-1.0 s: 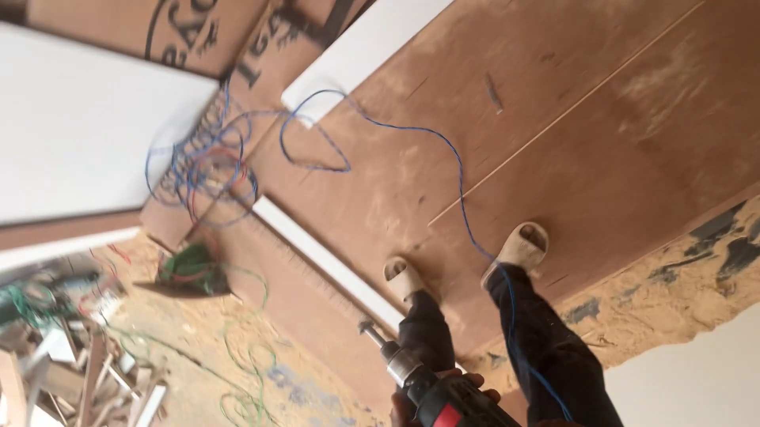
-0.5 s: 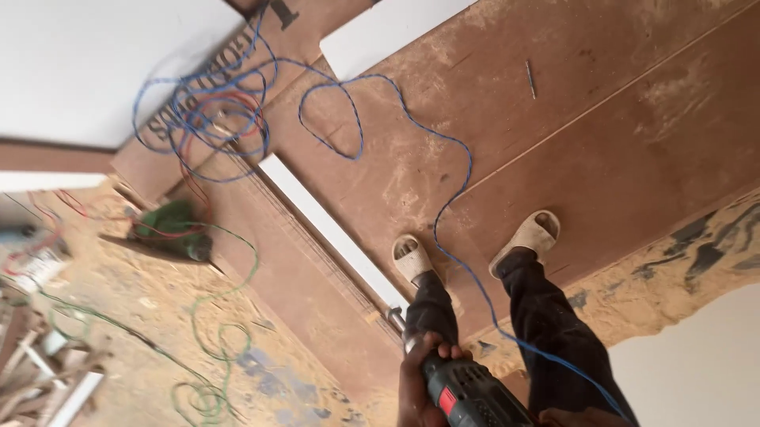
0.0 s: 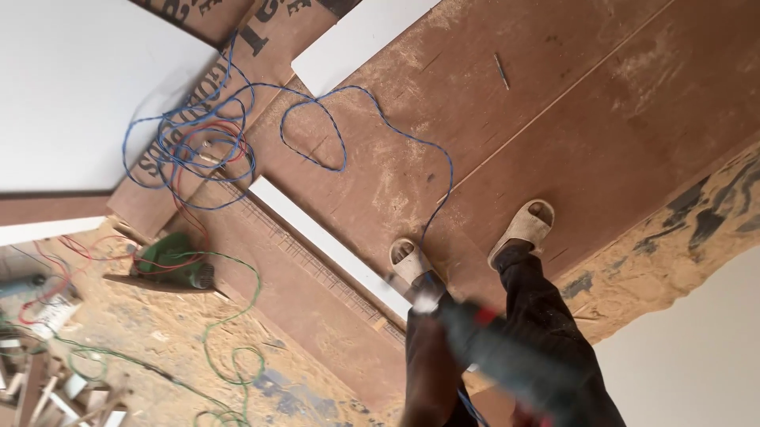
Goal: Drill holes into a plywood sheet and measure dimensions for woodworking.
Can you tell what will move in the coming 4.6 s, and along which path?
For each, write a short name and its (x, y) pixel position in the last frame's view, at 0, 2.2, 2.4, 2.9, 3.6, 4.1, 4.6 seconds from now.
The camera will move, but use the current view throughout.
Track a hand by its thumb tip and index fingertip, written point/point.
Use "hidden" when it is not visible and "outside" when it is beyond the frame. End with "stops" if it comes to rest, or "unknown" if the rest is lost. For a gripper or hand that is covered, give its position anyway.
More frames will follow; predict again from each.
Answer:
dark corded power drill: (499, 350) (474, 289) (493, 296) (480, 249) (478, 235) stops
left hand: (432, 381)/(442, 396) (482, 243)/(484, 251) (502, 245)/(502, 256) (489, 225)/(484, 228) (486, 210)/(479, 218) stops

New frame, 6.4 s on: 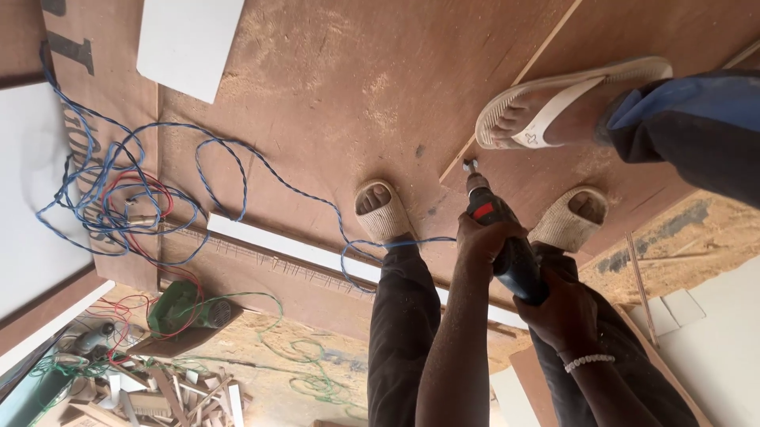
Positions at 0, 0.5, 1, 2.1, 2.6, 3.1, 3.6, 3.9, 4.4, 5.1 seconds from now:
dark corded power drill: (505, 243) (503, 243) (498, 260) (530, 365) (496, 373) stops
left hand: (523, 235)/(478, 218) (519, 230)/(477, 218) (511, 248)/(484, 236) (531, 348)/(522, 330) (483, 340)/(480, 333) (481, 336)/(477, 329) (489, 340)/(484, 333) (491, 337)/(489, 330) (485, 336)/(485, 330) (485, 336)/(483, 328)
right hand: (519, 297)/(533, 283) (512, 296)/(526, 276) (506, 315)/(517, 303) (534, 417)/(556, 397) outside/(523, 403) outside/(517, 415) outside/(522, 419) outside/(522, 413) outside/(519, 407) outside/(523, 412)

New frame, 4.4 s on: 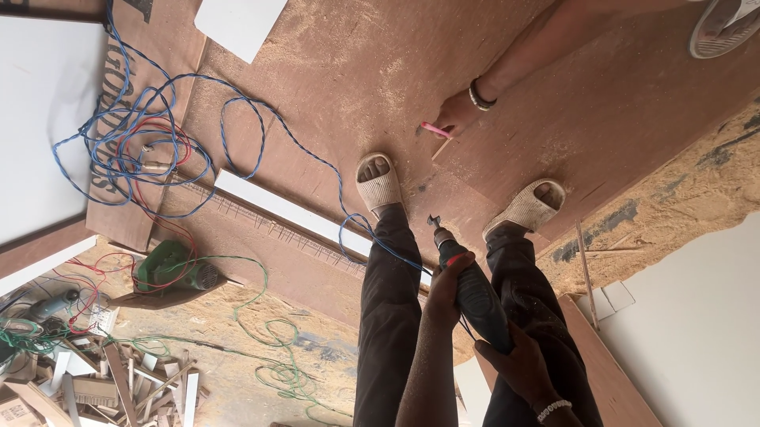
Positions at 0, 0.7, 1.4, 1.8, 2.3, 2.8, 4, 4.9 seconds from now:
dark corded power drill: (476, 293) (474, 295) (444, 289) (463, 300) (437, 249) (268, 218) (375, 69) (390, 102)
blue and white tape measure: hidden hidden hidden hidden hidden outside outside (556, 189)
left hand: (468, 255)/(466, 260) (467, 257)/(464, 261) (431, 250)/(439, 255) (447, 258)/(454, 265) (453, 220)/(429, 223) (329, 216)/(303, 173) (382, 71)/(351, 70) (521, 193)/(514, 188)
right hand: (479, 344)/(488, 328) (481, 345)/(490, 334) (460, 339)/(472, 322) (472, 351)/(484, 334) (468, 337)/(481, 312) (544, 298)/(546, 263) outside (540, 203)/(520, 187)

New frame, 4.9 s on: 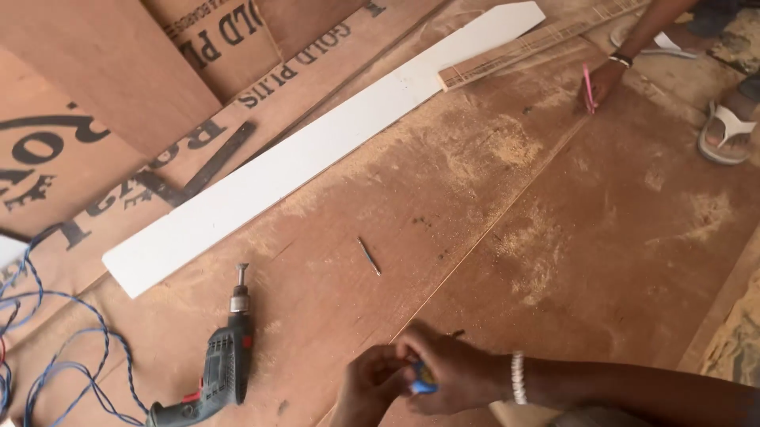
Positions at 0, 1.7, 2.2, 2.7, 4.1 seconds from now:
blue and white tape measure: (422, 380) (551, 227) (539, 233) (552, 215) (550, 218)
left hand: (411, 369)/(412, 357) (376, 259)/(368, 259) (376, 250)/(371, 249) (607, 264)/(560, 217) (564, 244)/(554, 210)
right hand: (414, 398)/(410, 355) (704, 180)/(714, 191) unknown

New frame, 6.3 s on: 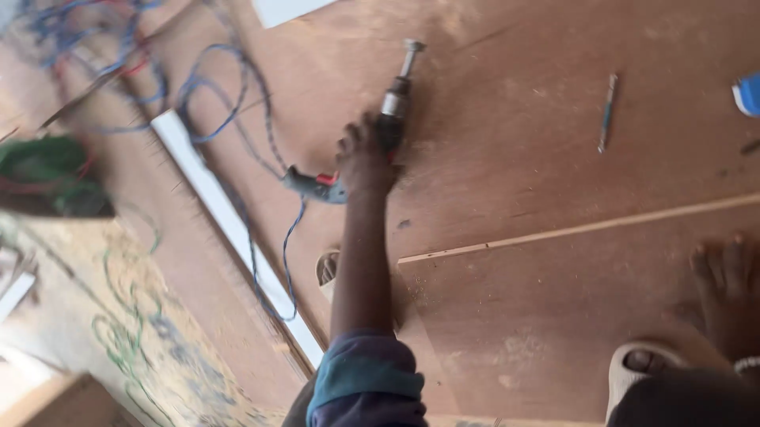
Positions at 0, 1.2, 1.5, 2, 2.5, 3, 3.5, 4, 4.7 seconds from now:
dark corded power drill: (372, 148) (471, 401) (457, 356) (470, 352) (466, 348) (470, 343) (466, 343) (467, 343) (466, 360)
left hand: (415, 169)/(362, 112) (504, 386)/(502, 386) (487, 328)/(485, 329) (500, 323)/(494, 321) (524, 353)/(488, 313) (511, 351)/(467, 303) (507, 346)/(466, 305) (510, 348)/(464, 303) (515, 366)/(473, 318)

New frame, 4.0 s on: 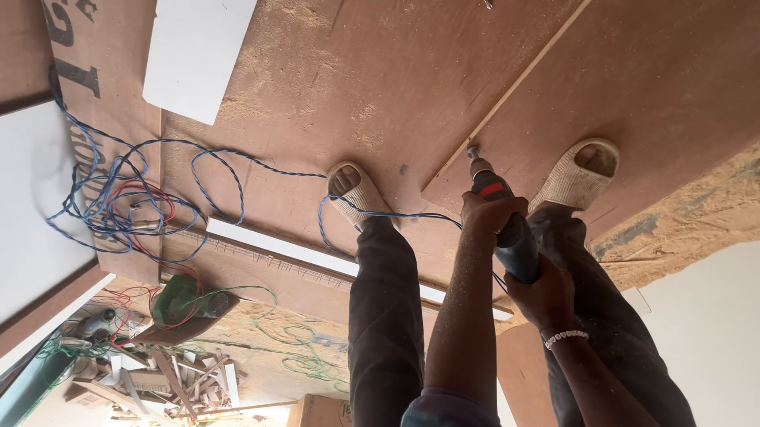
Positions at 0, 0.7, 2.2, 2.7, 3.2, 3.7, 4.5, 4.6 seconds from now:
dark corded power drill: (503, 222) (510, 233) (482, 305) (473, 329) (484, 327) (480, 316) (511, 277) (519, 261)
left hand: (523, 211)/(480, 199) (530, 221)/(491, 206) (489, 284)/(479, 277) (473, 298)/(474, 293) (478, 302)/(480, 294) (478, 297)/(476, 289) (514, 257)/(499, 249) (522, 239)/(504, 232)
right hand: (506, 270)/(519, 263) (516, 284)/(527, 277) (496, 357)/(505, 347) (490, 387)/(499, 371) (508, 384)/(515, 365) (497, 366)/(506, 351) (524, 325)/(537, 320) (530, 310)/(544, 304)

